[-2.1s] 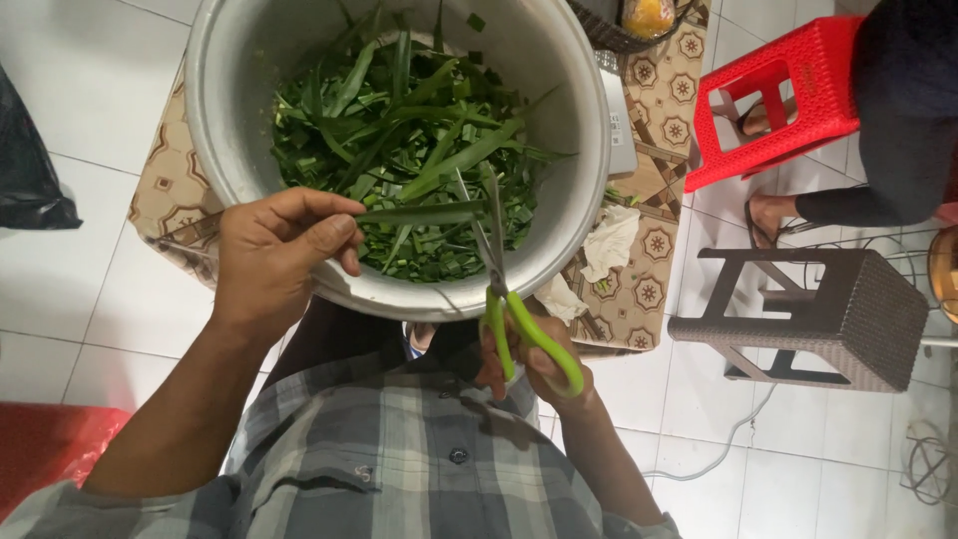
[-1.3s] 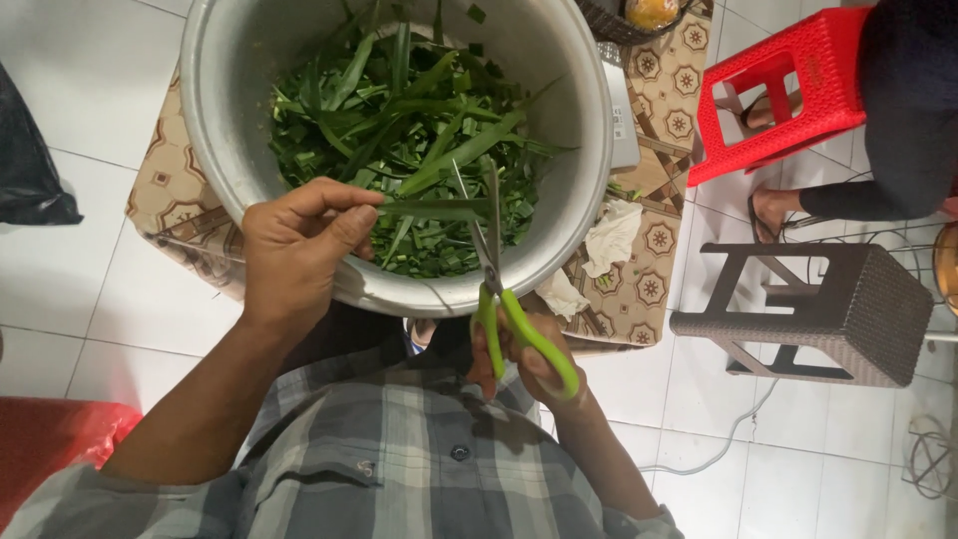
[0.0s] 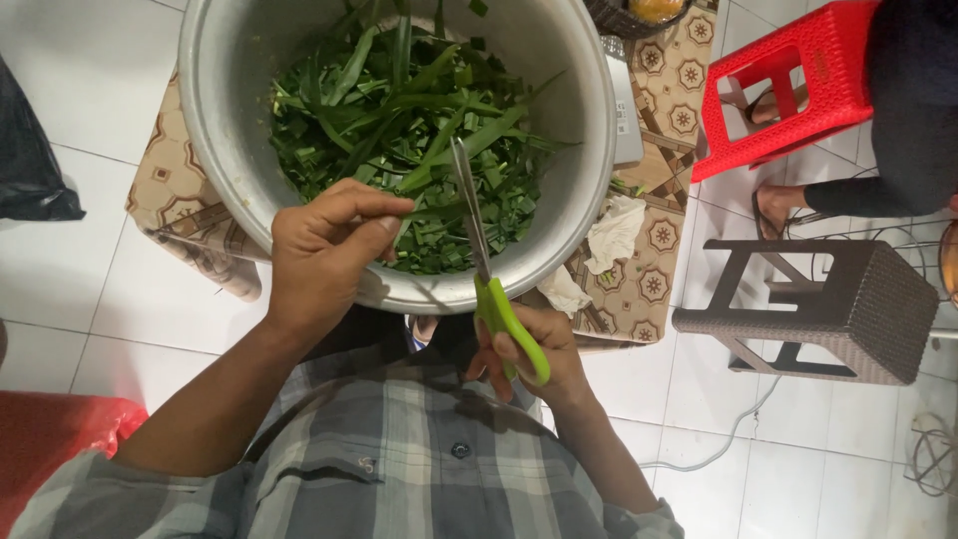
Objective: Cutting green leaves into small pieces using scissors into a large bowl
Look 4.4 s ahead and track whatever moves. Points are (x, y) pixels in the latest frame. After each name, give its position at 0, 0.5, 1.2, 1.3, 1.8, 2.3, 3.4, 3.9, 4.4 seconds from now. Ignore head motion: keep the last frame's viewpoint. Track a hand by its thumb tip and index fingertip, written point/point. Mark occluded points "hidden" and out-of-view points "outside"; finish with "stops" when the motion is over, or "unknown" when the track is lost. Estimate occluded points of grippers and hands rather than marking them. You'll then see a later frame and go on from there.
green-handled scissors: (485, 279) (476, 278) (469, 279) (468, 279) (454, 281) (530, 261) (538, 265) (557, 256) (573, 131)
narrow green leaf: (437, 210) (437, 215) (432, 224) (430, 225) (422, 229) hidden hidden hidden hidden
long green leaf: hidden hidden hidden hidden hidden hidden (453, 182) (452, 196) (478, 215)
left hand: (395, 219)/(408, 205) (410, 221)/(406, 204) (414, 224)/(411, 210) (414, 224)/(411, 210) (409, 225)/(412, 210) (437, 155)/(418, 150) (511, 163)/(506, 220) (499, 187)/(488, 236) (488, 224)/(482, 260)
right hand: (494, 341)/(483, 353) (496, 341)/(469, 354) (486, 338)/(462, 352) (482, 338)/(470, 350) (470, 340)/(460, 352) (536, 323)/(514, 330) (541, 333)/(518, 329) (543, 317)/(530, 329) (506, 202)/(524, 188)

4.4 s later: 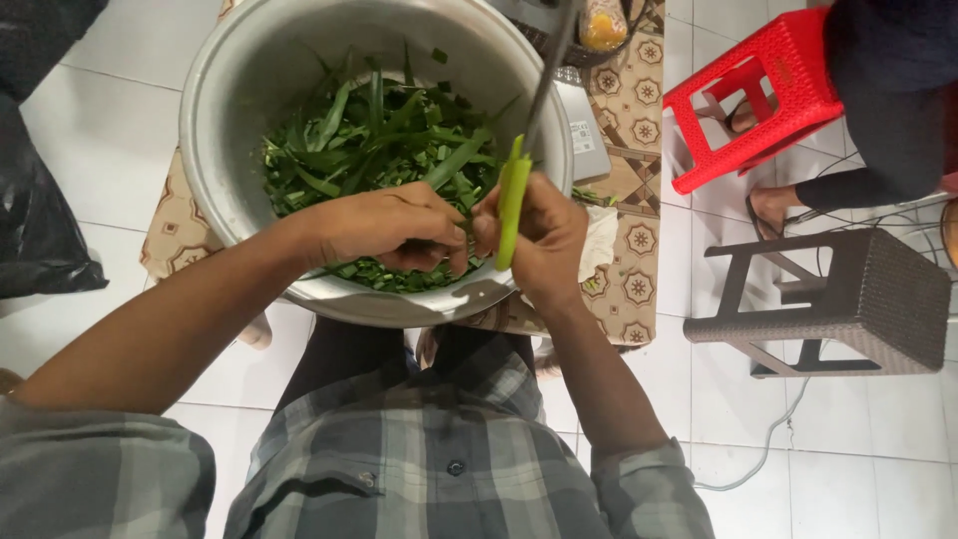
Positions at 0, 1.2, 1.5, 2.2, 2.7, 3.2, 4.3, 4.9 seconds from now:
green-handled scissors: (522, 150) (496, 281) (499, 281) (497, 283) (479, 288) (477, 295) (572, 158) (496, 277)
long green leaf: (449, 234) (407, 206) (408, 204) (415, 214) (428, 223) (423, 228) (438, 241) (414, 200)
left hand: (459, 241)/(458, 274) (354, 217)/(359, 257) (356, 216)/(364, 253) (375, 223)/(372, 264) (394, 233)/(386, 270) (398, 232)/(392, 266) (384, 246)/(397, 252) (343, 216)/(355, 232)
right hand: (472, 218)/(487, 205) (502, 353)/(493, 348) (504, 346)/(498, 354) (501, 346)/(490, 352) (489, 359)/(488, 361) (490, 365)/(483, 367) (491, 221)/(505, 211) (509, 361)/(489, 343)

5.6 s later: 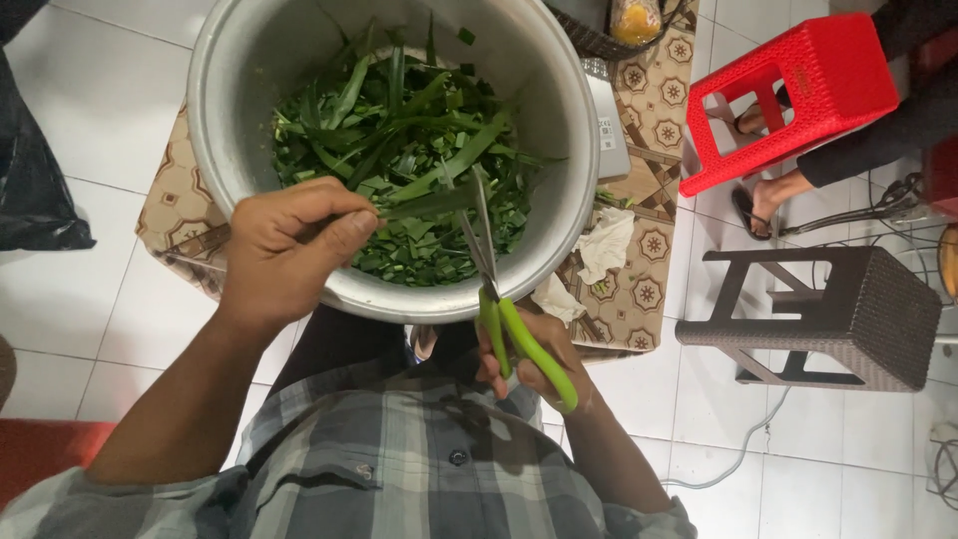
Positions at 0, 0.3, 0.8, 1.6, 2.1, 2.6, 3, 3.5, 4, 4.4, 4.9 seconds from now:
green-handled scissors: (491, 287) (488, 279) (477, 280) (470, 286) (460, 283) (538, 264) (542, 265) (532, 270) (524, 263) stops
long green leaf: (428, 204) (427, 216) (427, 223) (431, 225) hidden hidden hidden hidden hidden hidden hidden
broad green leaf: (467, 154) (467, 154) (467, 154) (467, 154) (467, 154) (476, 142) (472, 161) (474, 124) (451, 177) (442, 179) (441, 171)
left hand: (372, 207)/(382, 227) (382, 216)/(391, 235) (399, 217)/(408, 237) (410, 218)/(420, 235) (411, 235)/(413, 220) (453, 175)/(430, 175) (421, 186)/(414, 191) (413, 143)/(432, 136) (372, 184)/(385, 179) (364, 180)/(369, 185) (362, 175)/(365, 181)
right hand: (514, 374)/(478, 356) (490, 347)/(481, 354) (489, 351)/(477, 351) (483, 352)/(467, 353) (467, 343)/(461, 353) (538, 317)/(524, 330) (546, 321)/(529, 332) (545, 328)/(516, 336) (530, 324)/(509, 330) (529, 327)/(514, 337) (520, 327)/(514, 344)

